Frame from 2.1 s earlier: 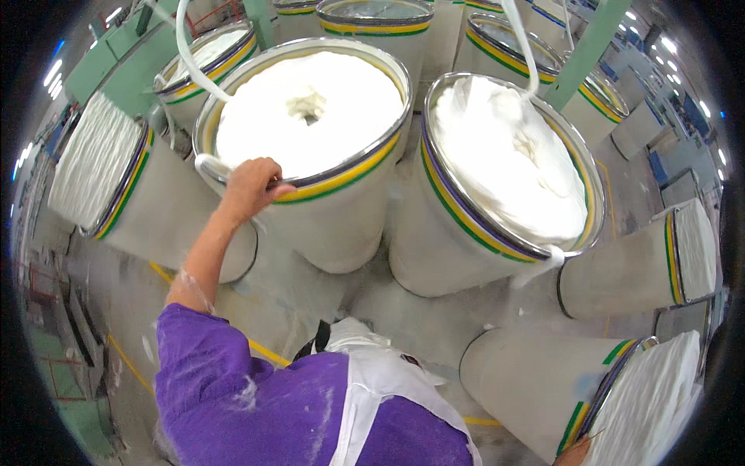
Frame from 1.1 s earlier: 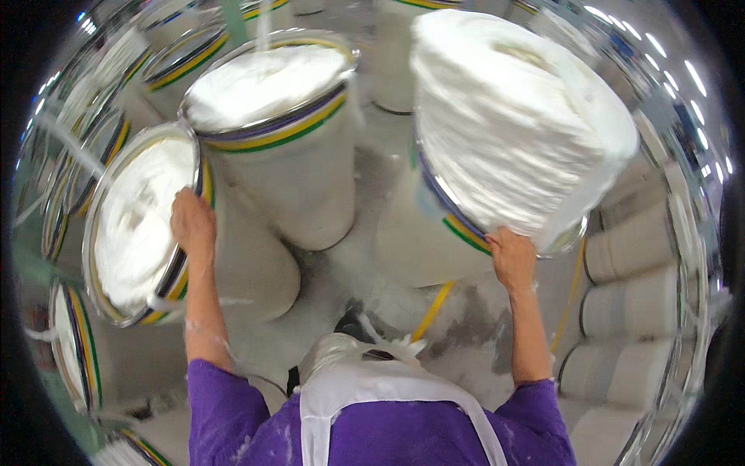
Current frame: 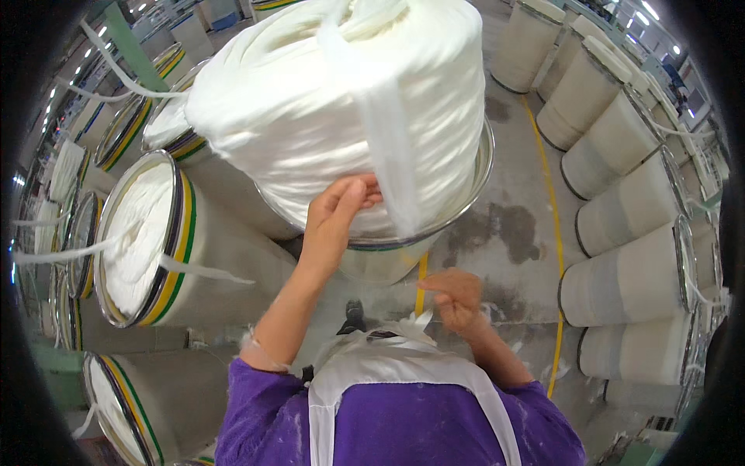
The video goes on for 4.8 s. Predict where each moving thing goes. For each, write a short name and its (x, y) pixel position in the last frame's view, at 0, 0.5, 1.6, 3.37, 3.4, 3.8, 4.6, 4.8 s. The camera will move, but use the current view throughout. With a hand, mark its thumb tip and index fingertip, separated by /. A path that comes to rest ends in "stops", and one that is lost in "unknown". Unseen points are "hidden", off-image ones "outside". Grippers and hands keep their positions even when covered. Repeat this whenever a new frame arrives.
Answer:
thin wooden stick: (417, 283) (442, 222) hidden hidden hidden (312, 285) (234, 266) (231, 257)
white sliver strand from tall coil: (384, 134) (391, 117) (309, 210) (267, 205) (267, 205) (267, 205) (237, 226) (236, 220)
left hand: (359, 184)/(376, 176) (418, 218)/(420, 216) (257, 339)/(268, 341) (206, 289)/(223, 280) (207, 289)/(224, 281) (213, 295)/(228, 288) (215, 288)/(229, 277) (208, 293)/(217, 279)
right hand: (428, 299)/(422, 286) (391, 258)/(392, 252) (386, 343)/(389, 334) (366, 347)/(376, 348) (372, 348)/(380, 348) (335, 296)/(327, 287) (220, 295)/(229, 281) (217, 290)/(225, 274)

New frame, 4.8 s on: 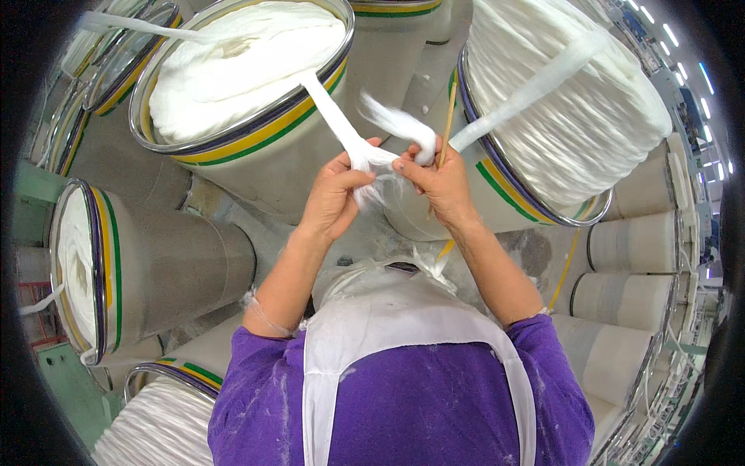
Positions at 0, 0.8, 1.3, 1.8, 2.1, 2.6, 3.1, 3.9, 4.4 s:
thin wooden stick: (445, 140) (435, 162) (427, 181) (421, 150) (429, 154) (424, 159) (422, 165) (421, 209) (577, 319)
white sliver strand from tall coil: (501, 116) (512, 112) (511, 115) (513, 112) (509, 114) (488, 118) (474, 117) (461, 119) (371, 46)
short white sliver tail: (343, 130) (339, 117) (331, 111) (325, 115) (331, 115) (321, 115) (304, 127) (285, 123) (272, 122)
left hand: (370, 158)/(381, 149) (377, 138)/(381, 117) (360, 131)/(378, 112) (362, 123)/(366, 118) (373, 125)/(370, 115) (354, 126)/(353, 104) (339, 122)/(345, 98) (296, 120)/(321, 115) (340, 230)/(346, 230)
right hand: (394, 162)/(409, 151) (452, 161)/(438, 173) (393, 183)/(396, 164) (476, 175)/(457, 157) (461, 174)/(470, 174) (449, 176)/(460, 174) (436, 181)/(447, 179) (455, 230)/(463, 224) (591, 313)/(588, 314)

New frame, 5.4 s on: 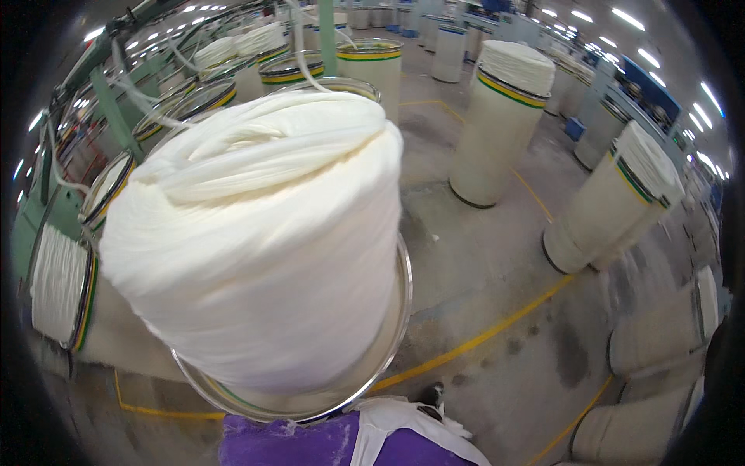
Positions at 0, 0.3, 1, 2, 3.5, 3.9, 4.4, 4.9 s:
full striped can with tall white sliver coil: (274, 268) (260, 280) hidden (366, 189) stops
full striped can with tall white sliver coil: (498, 122) (498, 122) (498, 122) (499, 119) (520, 133) (536, 149) (537, 161) (541, 166)
short white sliver tail: (345, 149) (345, 149) hidden (356, 152) hidden hidden hidden (347, 108)
left hand: (329, 367)/(327, 366) (373, 392)/(369, 395) (364, 170)/(357, 176) (346, 160)/(343, 164) (333, 128)/(320, 134) (336, 115)/(322, 125) (349, 114)/(337, 125) (354, 109)/(344, 122)
right hand: (470, 461)/(474, 462) (561, 343)/(564, 340) (496, 134)/(497, 142) (483, 77)/(486, 81) (487, 91)/(493, 94) (499, 97)/(506, 98) (493, 124)/(499, 127) (495, 137)/(500, 137)

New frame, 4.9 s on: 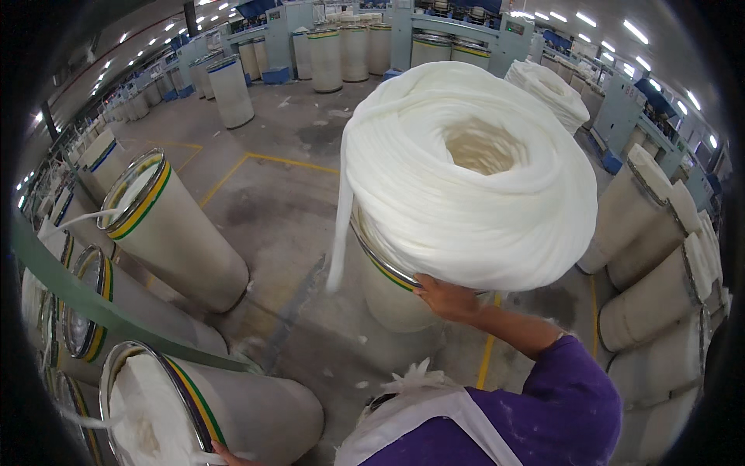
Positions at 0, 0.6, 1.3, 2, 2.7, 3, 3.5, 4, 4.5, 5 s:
full striped can with tall white sliver coil: (448, 210) (418, 202) (410, 216) stops
thin wooden stick: hidden hidden hidden (425, 270) (357, 397) (351, 395) (349, 398) (344, 397) (329, 404) (316, 415)
white sliver strand from tall coil: (340, 233) (340, 233) (340, 233) (374, 220) (371, 296) (366, 290) (363, 296) (363, 296) (360, 301) (338, 356)
short white sliver tail: (209, 458) (237, 453) (246, 444) (251, 447) (256, 450) (254, 450) (255, 446) (252, 444) (246, 439) (244, 442)
left hand: (211, 442)/(221, 454) (217, 447)/(228, 443) (234, 444)/(236, 432) (240, 447)/(242, 434) (255, 450)/(256, 436) (255, 447)/(256, 434) (272, 441)/(273, 429) (267, 436)/(270, 425) (255, 431)/(258, 417) (256, 432)/(261, 415)
right hand: (417, 294)/(417, 280) (470, 266)/(470, 260) (465, 270)/(462, 259) (370, 301)/(358, 295) (325, 409)/(337, 406) (306, 394)/(318, 397) (301, 397)/(312, 401) (297, 395)/(308, 400) (275, 391)/(286, 397) (266, 403)/(272, 400)

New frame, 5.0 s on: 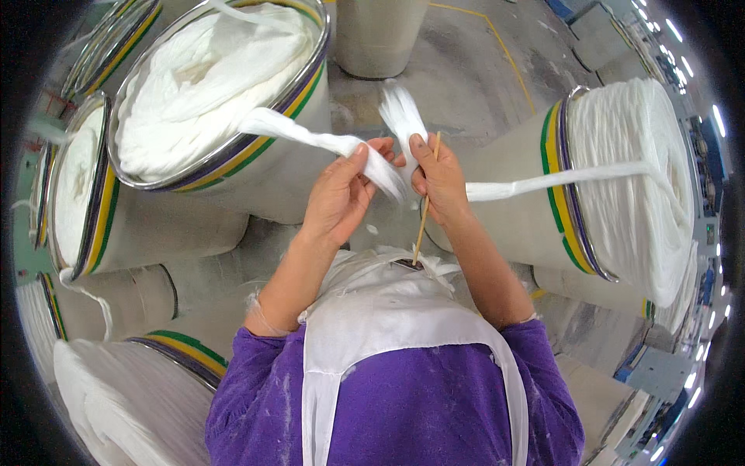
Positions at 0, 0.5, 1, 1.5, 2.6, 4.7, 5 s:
thin wooden stick: (426, 200) (420, 200) (428, 226) (434, 211) (419, 173) (441, 232) (518, 227)
white sliver strand from tall coil: (512, 188) (506, 185) (509, 198) (502, 181) (537, 183) (479, 193) (450, 199)
short white sliver tail: (326, 142) (316, 146) (307, 146) (296, 140) (294, 138) (229, 152) (201, 167)
left hand: (359, 147)/(381, 142) (353, 163)/(368, 152) (337, 152)/(361, 141) (337, 155)/(350, 128) (341, 144)/(345, 134) (241, 130)/(255, 122) (196, 181)/(213, 181)
right hand: (409, 139)/(404, 145) (383, 164)/(394, 146) (388, 196)/(390, 203) (509, 173)/(460, 187) (449, 188)/(454, 184) (443, 236)/(453, 231) (530, 235)/(539, 233)

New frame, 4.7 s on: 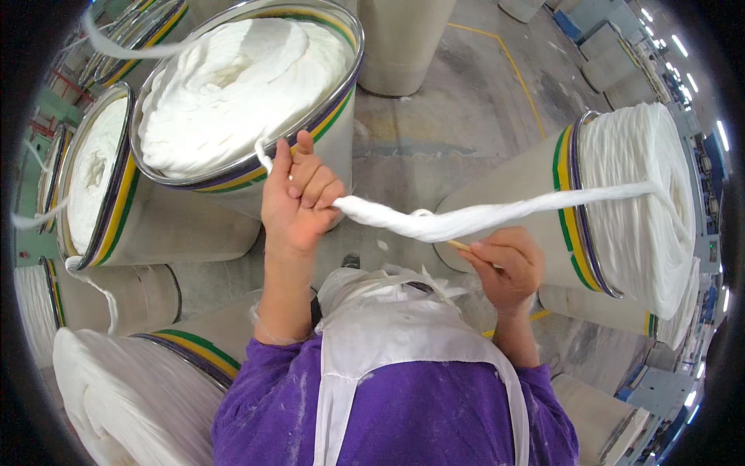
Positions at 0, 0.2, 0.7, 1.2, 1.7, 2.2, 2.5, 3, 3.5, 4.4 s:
full striped can with tall white sliver coil: (582, 210) (582, 210) (582, 210) (593, 225) (577, 310) (491, 402) hidden hidden hidden hidden
thin wooden stick: (468, 249) (535, 246) (567, 345) (525, 396) (484, 433) hidden hidden hidden hidden hidden
white sliver strand from tall coil: (501, 214) (473, 220) (523, 175) hidden hidden hidden hidden hidden hidden hidden
short white sliver tail: (265, 161) (232, 173) (301, 166) hidden hidden hidden hidden hidden hidden hidden
left hand: (280, 140)/(300, 134) (225, 186)/(244, 188) (462, 260)/(466, 252) (600, 248)/(606, 237) (564, 311)/(574, 302) (458, 418)/(463, 419) (432, 433)/(431, 434) outside outside outside
right hand: (470, 253)/(480, 249) (546, 253)/(554, 251) (575, 346)/(573, 344) (549, 396)/(542, 394) (508, 427)/(502, 425) outside outside outside outside (202, 455)/(204, 450)

